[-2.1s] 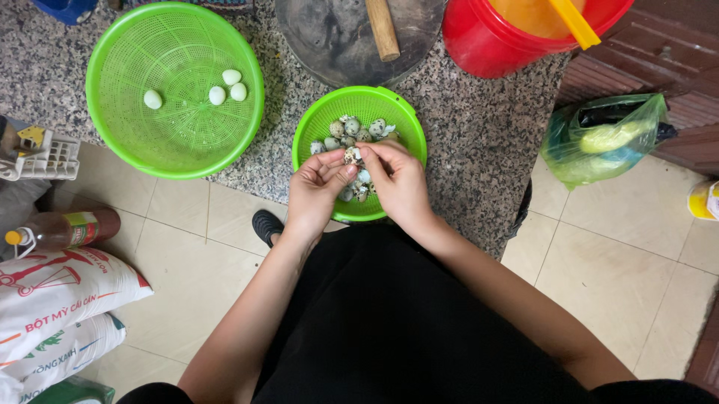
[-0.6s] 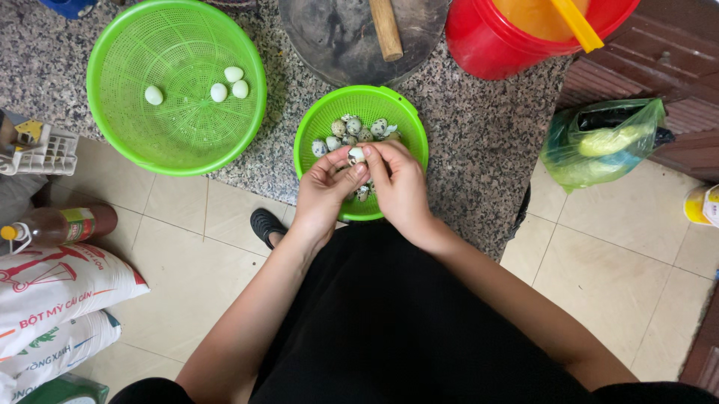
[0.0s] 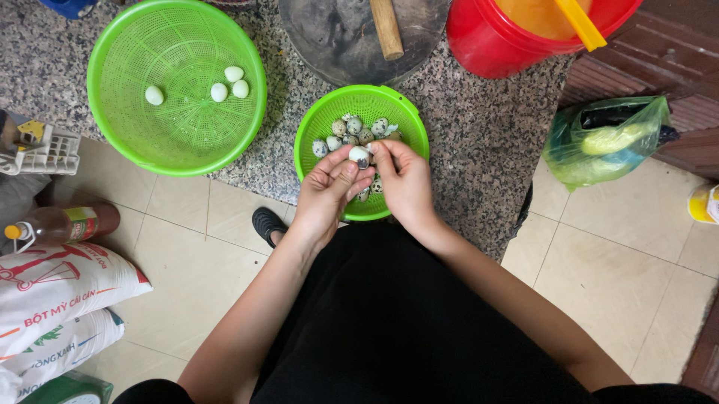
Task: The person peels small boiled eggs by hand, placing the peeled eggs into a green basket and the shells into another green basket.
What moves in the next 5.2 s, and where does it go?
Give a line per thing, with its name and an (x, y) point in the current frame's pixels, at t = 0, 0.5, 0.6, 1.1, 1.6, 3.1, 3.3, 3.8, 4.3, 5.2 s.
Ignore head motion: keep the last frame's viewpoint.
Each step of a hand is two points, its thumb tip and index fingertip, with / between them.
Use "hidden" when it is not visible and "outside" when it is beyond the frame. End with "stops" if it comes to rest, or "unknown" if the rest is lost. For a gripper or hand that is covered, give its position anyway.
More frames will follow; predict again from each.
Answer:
quail egg: (359, 156) (352, 157) (353, 159) (358, 163) (357, 163) (359, 154) (355, 154) (342, 150) (346, 155) (325, 148)
left hand: (351, 165)/(356, 149) (343, 164)/(351, 144) (344, 167)/(351, 145) (353, 170)/(359, 151) (342, 165)/(352, 153) (350, 165)/(362, 151) (353, 169)/(361, 151) (336, 163)/(348, 153) (342, 171)/(350, 147) (315, 152)/(319, 134)
right hand: (375, 147)/(369, 146) (375, 146)/(372, 144) (373, 147)/(375, 147) (370, 153)/(366, 151) (377, 152)/(374, 151) (379, 144)/(369, 146) (372, 149)/(363, 148) (383, 144)/(376, 142) (391, 140)/(381, 137) (404, 138)/(393, 136)

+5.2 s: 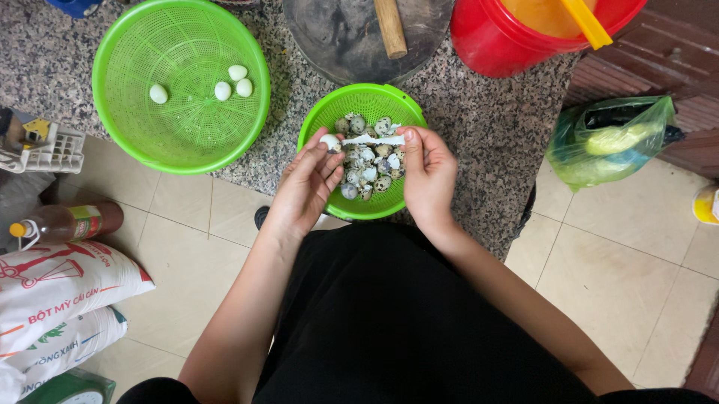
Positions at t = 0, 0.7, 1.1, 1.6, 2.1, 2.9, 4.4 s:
quail egg: (330, 144) (334, 148) (340, 155) (341, 156) (340, 152) (350, 162) (337, 148)
left hand: (320, 148)/(324, 130) (338, 155)/(322, 126) (351, 167)/(330, 129) (346, 169)/(336, 129) (346, 166)/(328, 125) (352, 173)/(345, 134) (340, 160)/(327, 132)
right hand: (410, 134)/(399, 132) (387, 146)/(385, 135) (369, 176)/(383, 170) (380, 155)/(378, 146) (370, 169)/(368, 162) (367, 165)/(374, 159) (377, 169)/(393, 167)

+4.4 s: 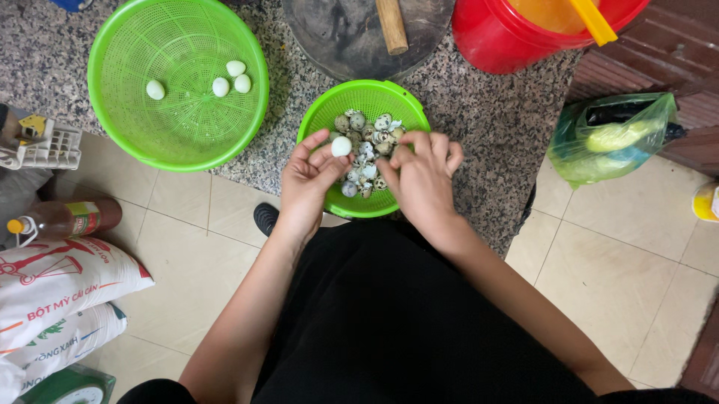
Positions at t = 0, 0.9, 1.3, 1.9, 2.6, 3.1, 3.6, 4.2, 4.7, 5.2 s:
quail egg: (340, 147) (366, 153) (364, 153) (373, 150) (376, 46) (154, 156) stops
purple patterned cloth: hidden hidden hidden hidden outside outside outside outside (456, 143) (494, 167)
left hand: (342, 160)/(329, 132) (364, 168)/(362, 146) (362, 163)/(359, 146) (360, 140)/(363, 139) (404, 165)/(403, 166) (405, 151)/(401, 145) (366, 27)/outside outside (411, 133)/(410, 134) (494, 140)/(483, 149)
right hand: (379, 169)/(395, 167) (378, 158)/(397, 146) (377, 159)/(401, 149) (380, 155)/(406, 145) (370, 54)/(390, 43) (438, 95)/(437, 89) (436, 154)/(434, 143) (465, 144)/(464, 135) (421, 179)/(439, 112) (515, 139)/(515, 119)

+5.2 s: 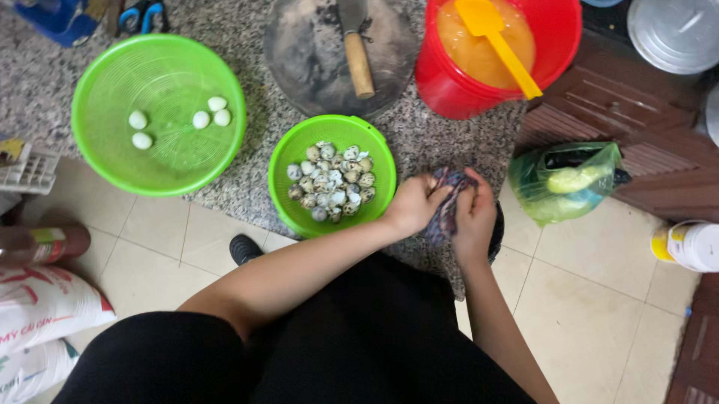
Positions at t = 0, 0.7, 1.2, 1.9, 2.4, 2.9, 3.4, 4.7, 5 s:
purple patterned cloth: (448, 202) (450, 187) (445, 198) (459, 182) stops
quail egg: hidden hidden hidden (375, 176) (387, 180) (416, 181) (377, 189) (362, 192) (361, 195)
left hand: (450, 188)/(442, 196) (377, 195)/(392, 181) (374, 184)/(373, 180) (377, 186)/(375, 172) (368, 185)/(376, 182) (349, 193)/(353, 184) (366, 188)/(374, 181) (352, 196)/(356, 186) (351, 197)/(358, 187)
right hand: (467, 187)/(467, 172) (463, 182)/(456, 162) (433, 159)/(446, 162) (401, 190)/(401, 181) (385, 192)/(396, 173) (411, 189)/(415, 176) (375, 197)/(377, 179) (362, 202)/(367, 185) (360, 211)/(368, 186)

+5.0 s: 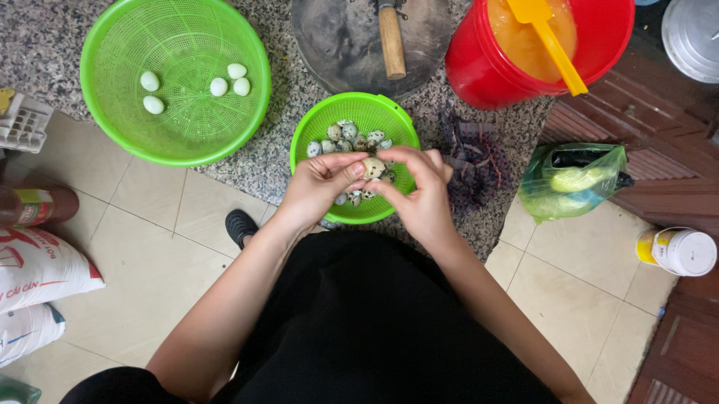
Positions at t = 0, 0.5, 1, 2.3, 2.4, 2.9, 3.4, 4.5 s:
left hand: (361, 169)/(368, 158) (360, 172)/(365, 164) (365, 176)/(367, 162) (358, 174)/(357, 160) (359, 175)/(356, 162) (354, 169)/(358, 157) (357, 169)/(353, 155) (344, 169)/(338, 170)
right hand: (372, 186)/(384, 159) (369, 186)/(378, 168) (373, 178)/(377, 168) (361, 185)/(364, 157) (364, 184)/(366, 158) (377, 171)/(374, 159) stops

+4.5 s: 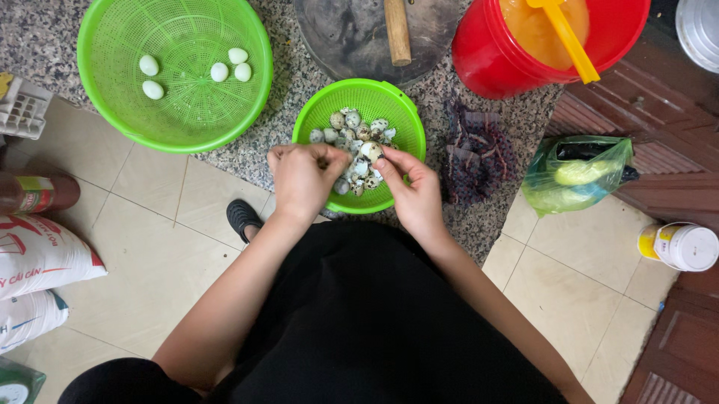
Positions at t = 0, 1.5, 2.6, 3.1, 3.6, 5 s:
left hand: (347, 160)/(341, 161) (367, 155)/(361, 151) (355, 153)/(350, 150) (359, 154)/(357, 147) (360, 157)/(352, 153) (335, 163)/(348, 153)

